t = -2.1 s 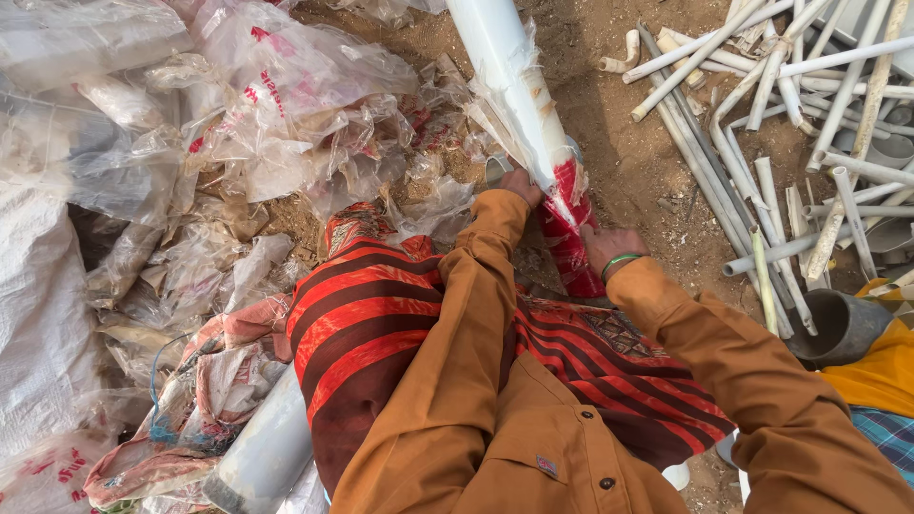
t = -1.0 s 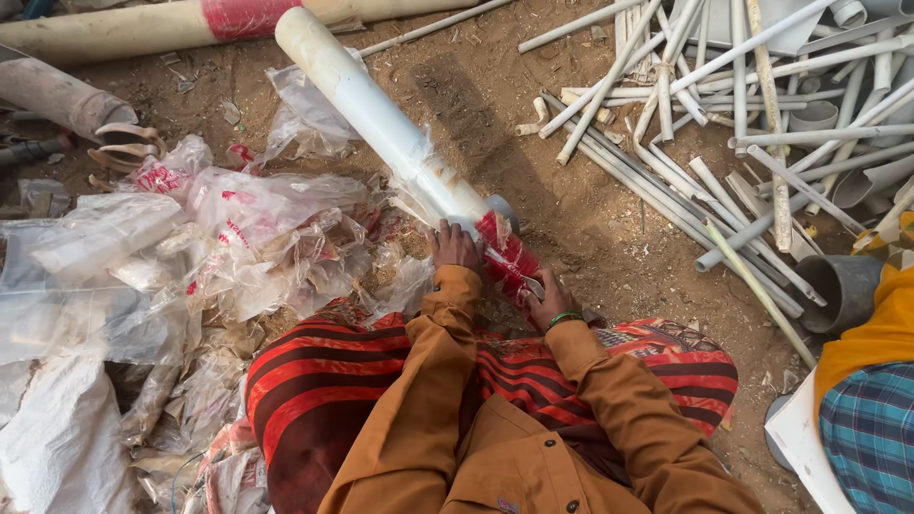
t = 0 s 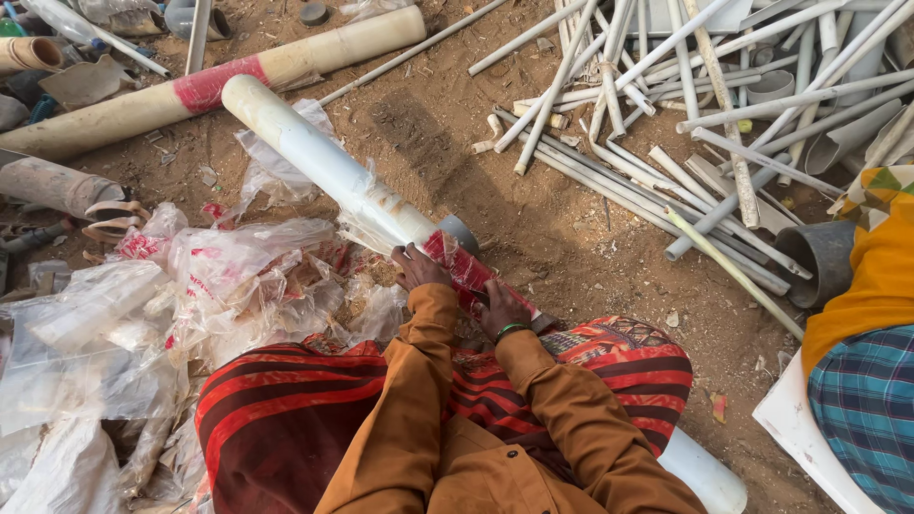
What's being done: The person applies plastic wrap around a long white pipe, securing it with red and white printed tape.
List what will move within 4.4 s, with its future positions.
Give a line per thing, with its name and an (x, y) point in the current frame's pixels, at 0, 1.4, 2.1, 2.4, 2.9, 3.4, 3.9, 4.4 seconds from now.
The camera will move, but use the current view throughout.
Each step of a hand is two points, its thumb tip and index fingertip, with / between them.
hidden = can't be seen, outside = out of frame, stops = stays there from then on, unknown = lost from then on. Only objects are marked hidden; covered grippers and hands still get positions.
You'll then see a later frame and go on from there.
long white pipe with red band: (460, 268) (452, 283) (450, 278) (452, 277) (462, 279) (454, 273) (438, 285) (449, 288)
small knife with wooden handle: (480, 298) (485, 306) (479, 299) (484, 295) (515, 283) (476, 249) (420, 246) (422, 244)
left hand: (439, 263)/(411, 248) (410, 268)/(402, 267) (426, 271)/(420, 262) (426, 262)/(425, 259) (435, 283)/(414, 253) (418, 265)/(417, 256) (408, 264)/(402, 263) (411, 270)/(386, 261)
right hand: (476, 305)/(486, 286) (476, 315)/(487, 295) (473, 309)/(482, 290) (474, 309)/(485, 287) (507, 281)/(511, 282) (466, 265)/(474, 256) (422, 257)/(429, 246) (419, 259)/(437, 251)

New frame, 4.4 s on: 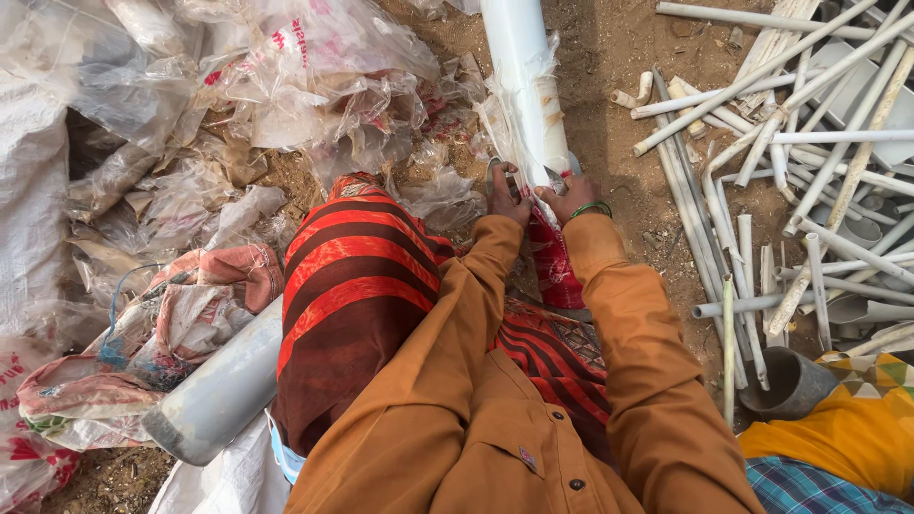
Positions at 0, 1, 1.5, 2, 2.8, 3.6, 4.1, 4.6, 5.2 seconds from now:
long white pipe with red band: (553, 246) (558, 246) (558, 250) (559, 245) (579, 263) (571, 213) (571, 212) (579, 218) (567, 212)
small knife with wooden handle: (556, 181) (575, 199) (641, 241) (707, 282) (597, 322) (634, 283) (623, 290) (647, 264) hidden
left hand: (530, 199)/(515, 171) (532, 205)/(532, 190) (534, 210)/(534, 193) (531, 210)/(537, 203) (561, 254)/(571, 248) (576, 191)/(587, 186) (585, 200)/(571, 190) (587, 201)/(577, 151) (565, 193)/(558, 174)
right hand: (542, 194)/(562, 199) (563, 204)/(571, 193) (552, 227)/(553, 213) (683, 297)/(695, 285) (571, 339)/(621, 300) (613, 271)/(619, 267) (620, 289)/(623, 294) (649, 270)/(654, 270) (595, 201)/(594, 197)

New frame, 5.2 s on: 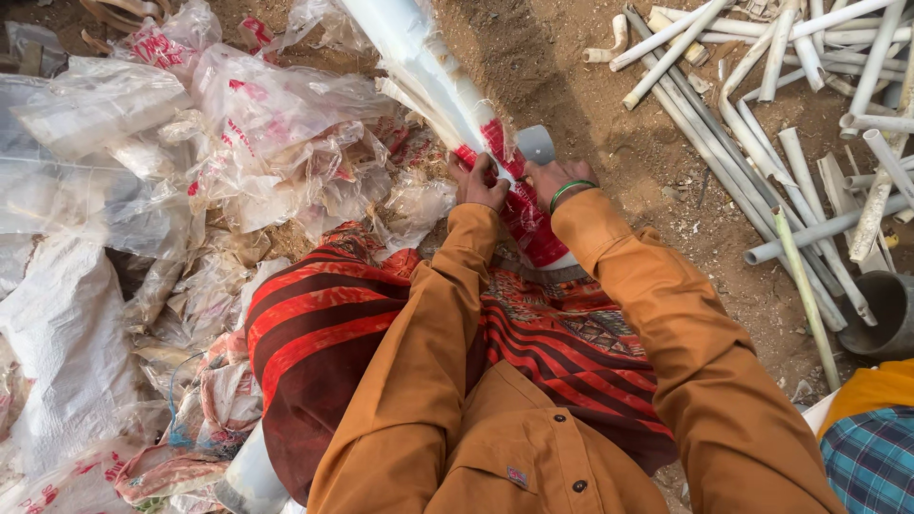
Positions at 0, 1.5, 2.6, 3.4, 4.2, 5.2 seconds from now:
long white pipe with red band: (514, 197) (528, 201) (519, 206) (522, 204) (525, 206) (519, 219)
small knife with wooden handle: hidden hidden (563, 260) (531, 278) (573, 267) (512, 306)
left hand: (505, 180)/(493, 164) (509, 232)/(524, 189) (546, 223)/(548, 212) (544, 216)/(556, 193) (547, 213)/(557, 211) (549, 204)/(562, 197)
right hand: (534, 179)/(535, 173) (588, 237)/(580, 225) (565, 251)/(561, 252) (533, 283)/(532, 283) (566, 244)/(560, 248) (513, 296)/(509, 298)

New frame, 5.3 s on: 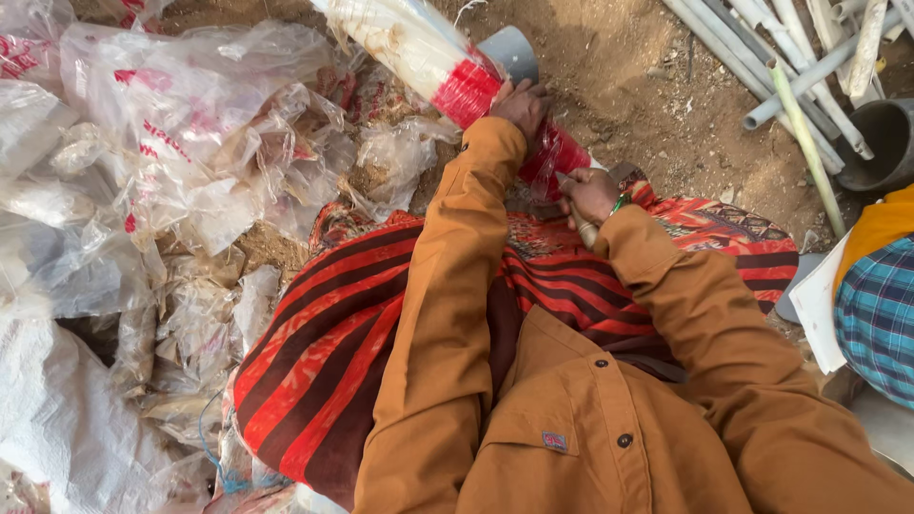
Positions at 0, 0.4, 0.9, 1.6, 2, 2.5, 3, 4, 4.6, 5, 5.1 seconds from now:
long white pipe with red band: (511, 126) (509, 138) (521, 125) (526, 128) (523, 133) (519, 131) (529, 133) (534, 114) (526, 119) stops
small knife with wooden handle: (577, 214) (528, 242) hidden hidden (604, 176) (595, 183) (603, 178) (615, 178) (598, 182) (589, 182) (588, 176)
left hand: (532, 141)/(547, 118) (533, 150)/(548, 121) (548, 134)/(552, 95) (549, 135)/(555, 109) (544, 138)/(546, 121) (541, 165)/(560, 116) (567, 125)/(570, 115) (580, 97)/(582, 101) (567, 108)/(570, 110) (566, 144)/(571, 119) (561, 155)/(570, 116)
right hand: (558, 193)/(555, 202) (535, 208)/(536, 212) (607, 167)/(584, 145) (610, 129)/(597, 124) (590, 152)/(584, 148) (576, 150)/(573, 156) (585, 145)/(586, 150) (584, 132)/(583, 137) (578, 141)/(576, 149) (580, 139)/(575, 145) (581, 136)/(578, 140)

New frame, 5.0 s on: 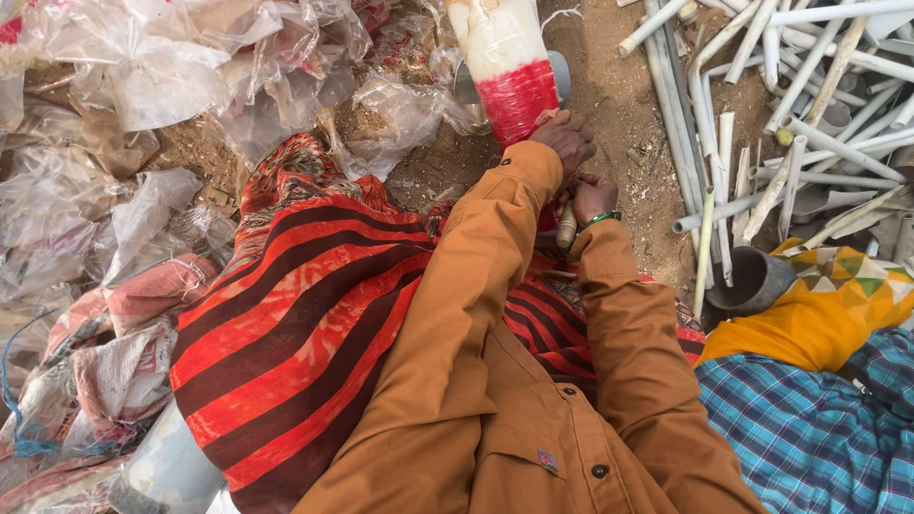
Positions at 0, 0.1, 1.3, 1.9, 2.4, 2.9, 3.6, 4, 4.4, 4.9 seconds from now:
long white pipe with red band: (537, 146) (542, 141) (543, 148) (552, 140) (554, 139) (534, 141) (524, 145) (529, 145) (526, 140) (518, 149)
small knife with wooden handle: (567, 221) (567, 216) (580, 201) (579, 188) (579, 189) (567, 192) (560, 190) (591, 208) (596, 219) (590, 229)
left hand: (568, 179)/(583, 160) (561, 186)/(586, 157) (568, 164)/(579, 153) (565, 173)/(578, 157) (561, 170)/(581, 151) (551, 168)/(573, 151) (560, 165)/(566, 159) (554, 169)/(570, 150) (560, 175)/(556, 153) (496, 167)/(488, 161)
right hand: (578, 181)/(571, 184) (579, 178)/(575, 181) (575, 210)/(580, 192) (573, 202)/(581, 185) (569, 198)/(583, 184) (564, 193)/(573, 178) (559, 195)/(568, 177) (575, 213)/(580, 205) (576, 213)/(582, 209) (574, 222)/(580, 219)

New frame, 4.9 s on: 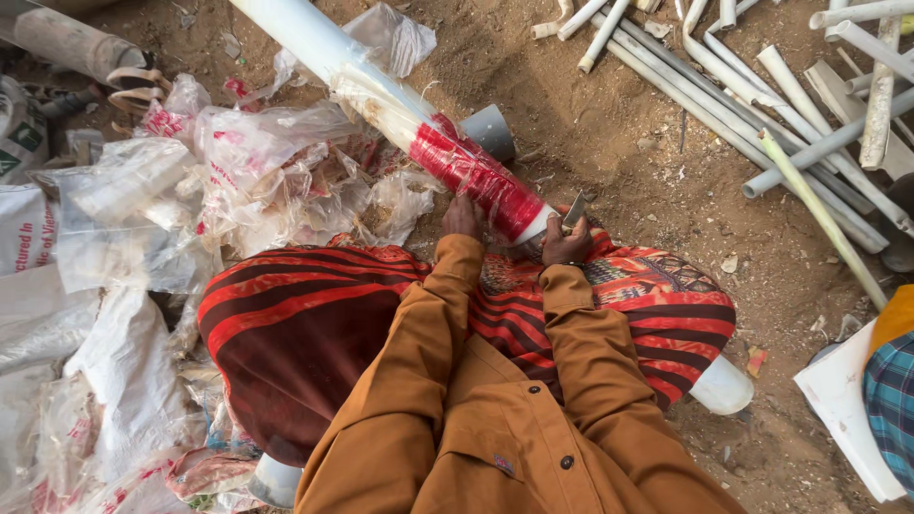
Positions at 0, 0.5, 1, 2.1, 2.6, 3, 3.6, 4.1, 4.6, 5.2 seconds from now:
long white pipe with red band: (476, 180) (474, 173) (480, 175) (455, 163) (451, 148) (481, 160) (488, 161) (473, 159) (449, 97) (441, 56)
small knife with wooden handle: (573, 214) (568, 212) (572, 217) (558, 184) (587, 219) (634, 313) (623, 312) (645, 281) (665, 138) (491, 118)
short grey pipe piece: (486, 136) (486, 136) (486, 136) (486, 136) (486, 136) (486, 136) (486, 136) (486, 136) (465, 121) (441, 103)
left hand: (475, 202)/(469, 201) (511, 191)/(497, 184) (475, 181)/(467, 183) (218, 253)/(231, 236) (278, 212)/(287, 198) (365, 160)/(371, 119) (425, 148)/(492, 117) (408, 155)/(452, 116) (388, 120)/(412, 61) (387, 100)/(397, 36)
right hand: (551, 214)/(559, 210) (549, 214)/(558, 209) (555, 217)/(562, 212) (536, 200)/(542, 190) (563, 230)/(590, 236) (610, 253)/(610, 283) (634, 281)/(629, 325) (646, 245)/(648, 287) (647, 105)/(668, 143) (468, 127)/(492, 105)

